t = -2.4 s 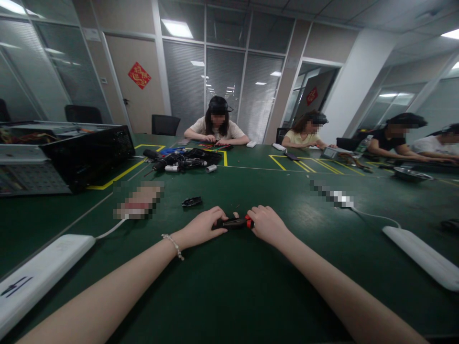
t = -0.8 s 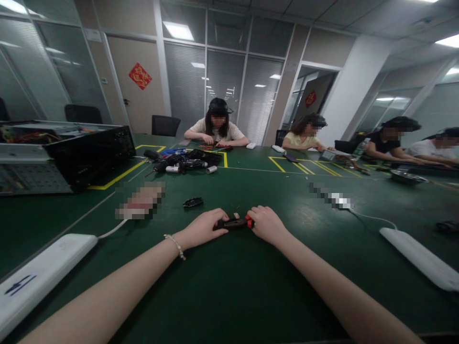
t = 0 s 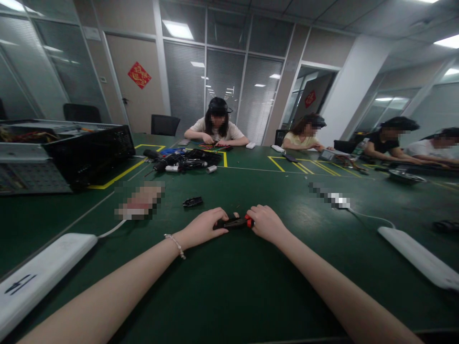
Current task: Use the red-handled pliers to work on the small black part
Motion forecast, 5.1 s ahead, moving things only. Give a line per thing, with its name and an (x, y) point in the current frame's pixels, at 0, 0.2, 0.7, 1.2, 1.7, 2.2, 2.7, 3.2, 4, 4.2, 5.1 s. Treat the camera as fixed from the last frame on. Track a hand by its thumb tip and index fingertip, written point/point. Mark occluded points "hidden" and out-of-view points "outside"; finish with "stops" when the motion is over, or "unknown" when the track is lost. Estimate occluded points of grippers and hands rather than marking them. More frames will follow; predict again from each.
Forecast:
red-handled pliers: (248, 221) (248, 220) (249, 220) (250, 219) (268, 199) (266, 200) (265, 197) (269, 194) (249, 213) (249, 214) (255, 202)
right hand: (253, 223)/(250, 219) (254, 223)/(250, 218) (254, 224)/(249, 218) (254, 222)/(250, 218) (263, 197)/(261, 198) (270, 195)/(262, 195) (271, 193)/(261, 193) (270, 193)/(264, 190) (255, 217)/(248, 210) (253, 220)/(248, 213) (254, 209)/(251, 200)

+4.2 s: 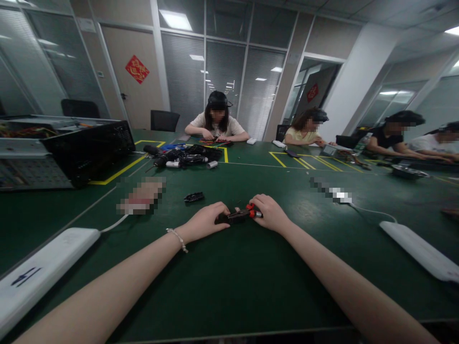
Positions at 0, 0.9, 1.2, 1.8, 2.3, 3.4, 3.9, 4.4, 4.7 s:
red-handled pliers: (250, 209) (256, 197) (254, 205) (250, 211) stops
right hand: (255, 215)/(249, 207) (255, 204)/(253, 195) (260, 209)/(252, 200) (256, 211)/(250, 207) stops

